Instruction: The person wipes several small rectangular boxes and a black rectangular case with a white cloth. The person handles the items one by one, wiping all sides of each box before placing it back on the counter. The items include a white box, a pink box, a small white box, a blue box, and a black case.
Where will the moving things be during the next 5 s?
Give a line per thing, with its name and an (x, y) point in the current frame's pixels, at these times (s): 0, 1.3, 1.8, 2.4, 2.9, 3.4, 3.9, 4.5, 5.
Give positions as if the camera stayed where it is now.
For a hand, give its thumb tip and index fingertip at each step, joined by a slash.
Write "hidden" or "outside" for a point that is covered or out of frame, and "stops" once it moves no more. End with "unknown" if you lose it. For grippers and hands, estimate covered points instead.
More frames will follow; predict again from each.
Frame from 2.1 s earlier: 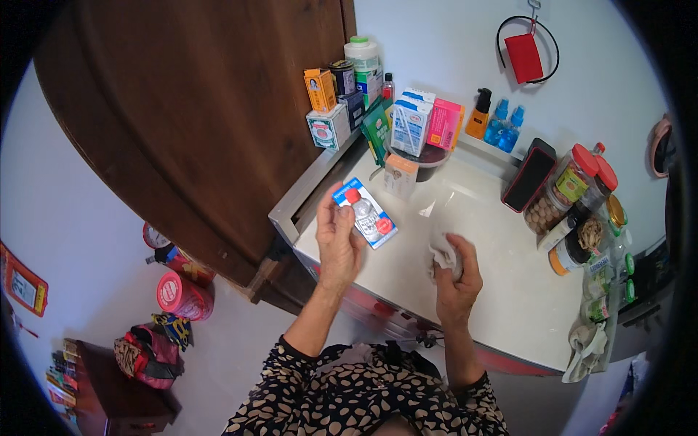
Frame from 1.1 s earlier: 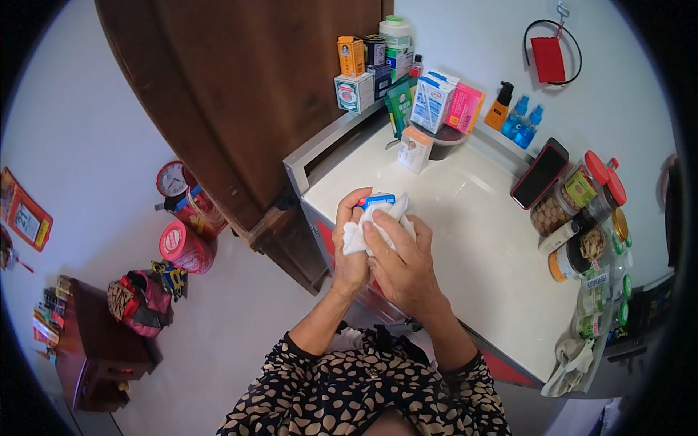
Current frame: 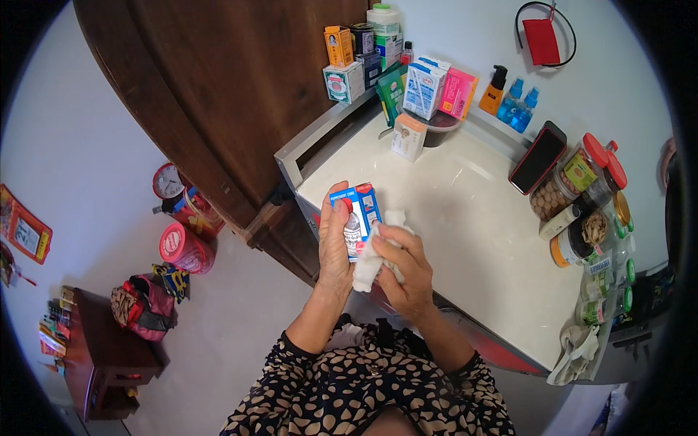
blue and white peppermint medicine box: (357, 221) (378, 242) (376, 243) (370, 242) (361, 243) (356, 229) (369, 220) (378, 222) (391, 236)
white wiping cloth: (377, 251) (401, 229) (447, 210) (398, 221) (380, 213) (373, 248) (373, 244) (402, 226) (421, 206)
left hand: (335, 202)/(345, 185) (396, 258)/(386, 219) (378, 228)/(370, 201) (362, 214)/(363, 194) (342, 212)/(349, 197) (338, 208)/(347, 194) (349, 213)/(351, 196) (396, 248)/(376, 200) (395, 263)/(387, 215)
right hand: (385, 263)/(375, 244) (409, 240)/(408, 228) (462, 200)/(457, 197) (397, 234)/(399, 207) (378, 219)/(378, 194) (373, 266)/(366, 246) (368, 268)/(353, 254) (402, 235)/(393, 215) (423, 213)/(419, 196)

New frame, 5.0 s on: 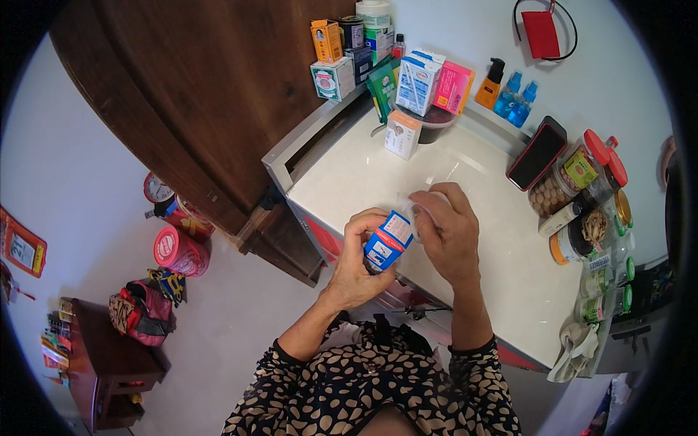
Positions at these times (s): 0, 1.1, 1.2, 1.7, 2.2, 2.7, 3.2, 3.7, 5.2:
blue and white peppermint medicine box: (387, 241) (354, 241) (356, 237) (356, 238) (358, 243) (333, 229) (348, 220) (337, 212) (357, 192)
white wiping cloth: (418, 209) (364, 224) (364, 241) (364, 241) (383, 232) (391, 251) (388, 242) (377, 270) (389, 239)
left hand: (392, 268)/(382, 220) (313, 212)/(354, 191) (307, 214)/(352, 192) (323, 213)/(353, 194) (362, 225)/(349, 195) (313, 218)/(322, 186) (336, 218)/(333, 199) (325, 210)/(323, 188) (370, 193)/(348, 162)
right hand: (420, 216)/(416, 200) (364, 249)/(352, 231) (362, 263)/(349, 247) (363, 261)/(353, 244) (384, 242)/(379, 214) (386, 263)/(386, 234) (386, 234)/(385, 211) (396, 270)/(393, 244) (390, 230)/(386, 216)

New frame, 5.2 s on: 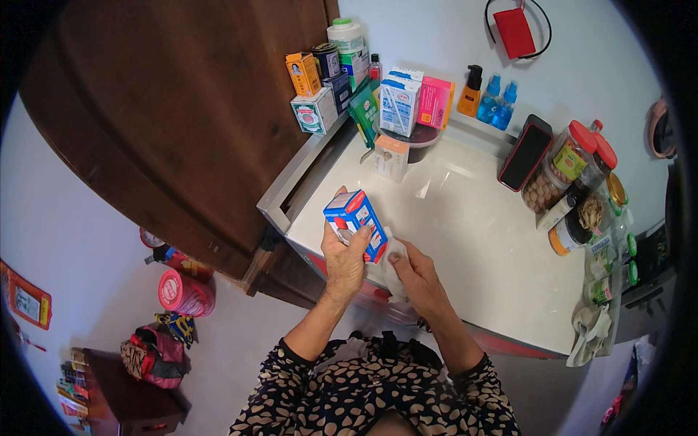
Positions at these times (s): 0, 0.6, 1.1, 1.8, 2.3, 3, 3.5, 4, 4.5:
blue and white peppermint medicine box: (356, 226) (300, 133) (422, 127) (420, 115) (423, 110) stops
white wiping cloth: (393, 265) (379, 255) (414, 266) (473, 201) (440, 145) hidden hidden (538, 215) (513, 271)
black rectangular speaker with red trim: (525, 153) (525, 153) (525, 153) (525, 153) (525, 153) (525, 153) (520, 146) (482, 195) (480, 268)
left hand: (369, 225)/(342, 195) (317, 137)/(297, 120) (429, 146)/(409, 113) (434, 130)/(405, 106) (435, 129)/(420, 129) (522, 166)/(506, 132) (533, 156)/(514, 125) (496, 220)/(468, 167) (486, 280)/(483, 228)
right hand: (393, 256)/(387, 242) (389, 275)/(387, 249) (409, 282)/(414, 256) (468, 209)/(471, 184) (441, 144)/(449, 120) (485, 238)/(491, 218) (472, 241)/(478, 223) (535, 229)/(542, 205) (517, 267)/(517, 254)

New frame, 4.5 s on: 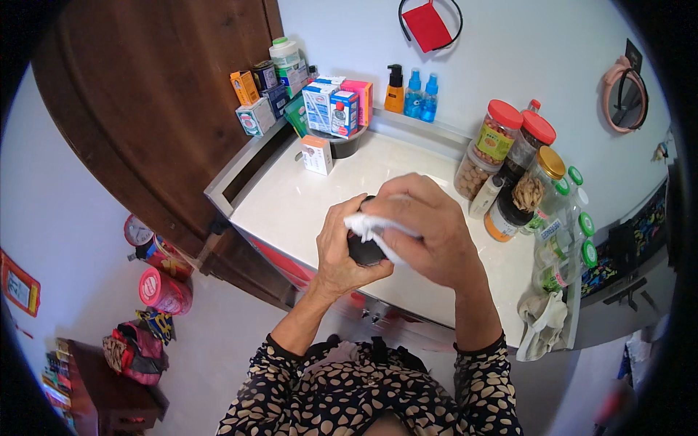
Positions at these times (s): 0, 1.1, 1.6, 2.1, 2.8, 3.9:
white wiping cloth: (376, 231) (321, 240) (305, 240) (307, 247) (304, 240) (331, 242)
black rectangular speaker with red trim: (368, 238) (304, 210) (304, 212) (307, 248) (311, 286) (307, 274)
left hand: (388, 254)/(364, 199) (273, 182)/(303, 175) (280, 189)/(305, 190) (260, 214)/(302, 202) (256, 247)/(300, 230) (311, 275)/(316, 235)
right hand: (387, 230)/(374, 213) (328, 259)/(313, 234) (317, 260)/(297, 239) (322, 263)/(300, 241) (315, 255)/(292, 230) (342, 255)/(317, 234)

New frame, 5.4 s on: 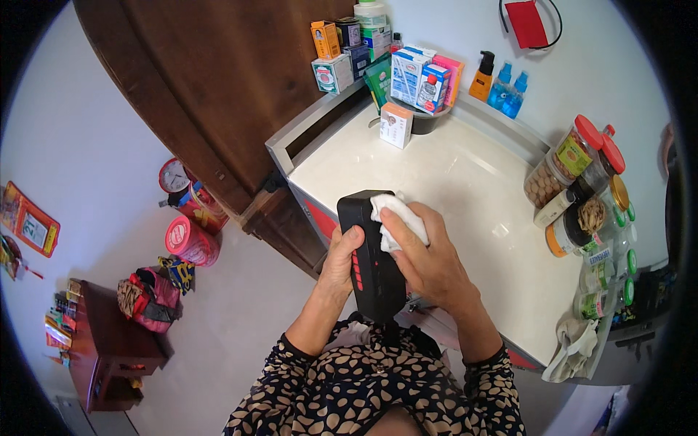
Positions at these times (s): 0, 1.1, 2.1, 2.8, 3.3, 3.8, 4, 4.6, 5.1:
white wiping cloth: (399, 220) (375, 250) (383, 281) (405, 274) (418, 249) (418, 249) (374, 275) (403, 255) (382, 246)
black rectangular speaker with red trim: (372, 255) (359, 225) (338, 232) (342, 236) (343, 233) (355, 236) (348, 230) (350, 247) (364, 266)
left hand: (351, 228)/(373, 211) (333, 201)/(351, 199) (304, 199)/(316, 200) (285, 207)/(315, 198) (286, 209)/(326, 191) (316, 203)/(343, 190) (318, 207)/(347, 192) (314, 211)/(353, 203) (330, 222)/(376, 223)
right hand: (397, 253)/(384, 218) (378, 281)/(360, 260) (395, 301)/(373, 284) (391, 295)/(385, 284) (410, 271)/(409, 253) (417, 276)/(404, 255) (388, 291)/(370, 277) (406, 281)/(391, 260) (390, 265)/(376, 250)

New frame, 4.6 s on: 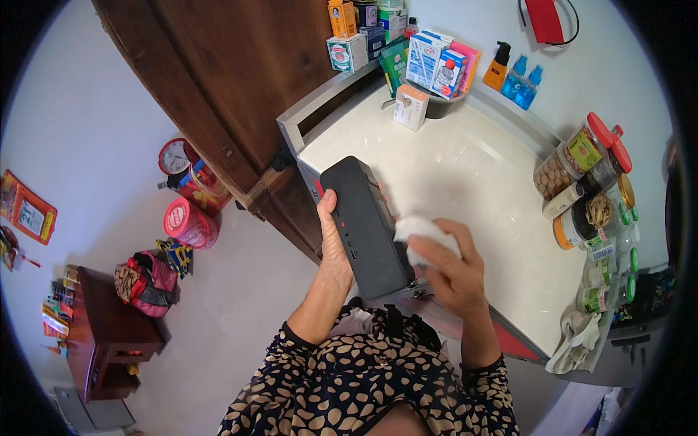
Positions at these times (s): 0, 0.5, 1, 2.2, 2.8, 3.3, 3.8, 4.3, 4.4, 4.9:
white wiping cloth: (423, 238) (403, 227) (401, 201) (400, 283) (398, 255) (396, 266) (388, 261) (410, 264) (406, 264) (424, 255)
black rectangular speaker with red trim: (365, 228) (379, 249) (387, 259) (381, 220) (378, 209) (369, 207) (368, 205) (354, 204) (354, 205) (373, 216)
left hand: (330, 189)/(369, 183) (346, 202)/(392, 205) (361, 207)/(397, 207) (357, 180)/(390, 185) (352, 170)/(385, 174) (341, 169)/(373, 172) (331, 172)/(362, 172) (315, 177)/(342, 172) (317, 177)/(343, 173) (340, 183)/(374, 186)
right hand: (423, 265)/(412, 242) (409, 247)/(398, 231) (412, 226)/(394, 204) (417, 281)/(405, 255) (405, 276)/(394, 259) (400, 295)/(396, 291) (394, 282)/(387, 272) (406, 281)/(406, 271) (404, 280)/(404, 271) (417, 273)/(424, 249)

